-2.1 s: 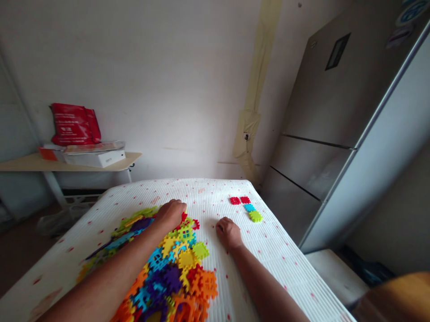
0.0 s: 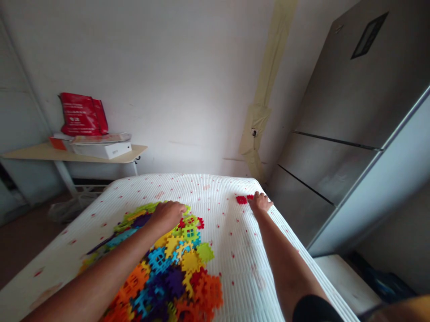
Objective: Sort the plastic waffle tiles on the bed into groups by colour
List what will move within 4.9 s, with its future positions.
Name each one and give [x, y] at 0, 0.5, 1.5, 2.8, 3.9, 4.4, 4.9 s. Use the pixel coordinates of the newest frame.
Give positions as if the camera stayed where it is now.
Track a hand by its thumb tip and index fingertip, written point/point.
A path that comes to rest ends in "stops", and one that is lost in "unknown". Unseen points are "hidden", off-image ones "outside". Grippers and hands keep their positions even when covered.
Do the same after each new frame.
red open-frame waffle tile: [200, 223] [206, 222] [203, 229] [227, 205] [230, 199] stops
right hand: [252, 199]/[255, 196] [230, 225]/[228, 227] [206, 231]/[210, 215] [225, 215]/[223, 207] [232, 206]/[234, 201] [231, 206]/[234, 200] [188, 223]/[186, 219]

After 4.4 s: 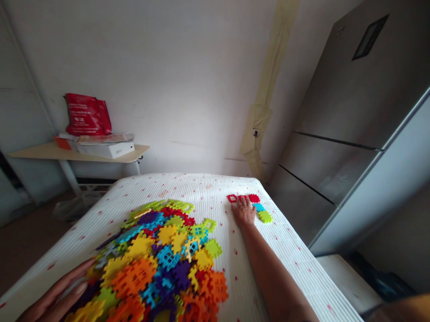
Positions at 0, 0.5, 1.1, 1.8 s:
right hand: [233, 205]/[235, 199] [192, 221]/[190, 217] [195, 216]/[198, 219] [189, 214]/[193, 212]

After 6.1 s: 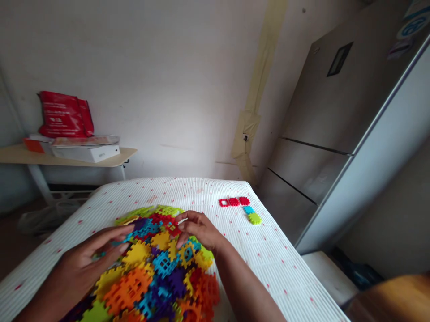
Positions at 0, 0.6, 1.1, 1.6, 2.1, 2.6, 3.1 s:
red window waffle tile: [173, 226] [151, 245] [153, 243] [232, 196] [233, 200] stops
right hand: [177, 230]/[175, 223] [162, 240]/[168, 236] [147, 257]/[155, 236] [231, 200]/[234, 200] [233, 203]/[235, 202] [200, 218]/[199, 215] [184, 230]/[184, 223]

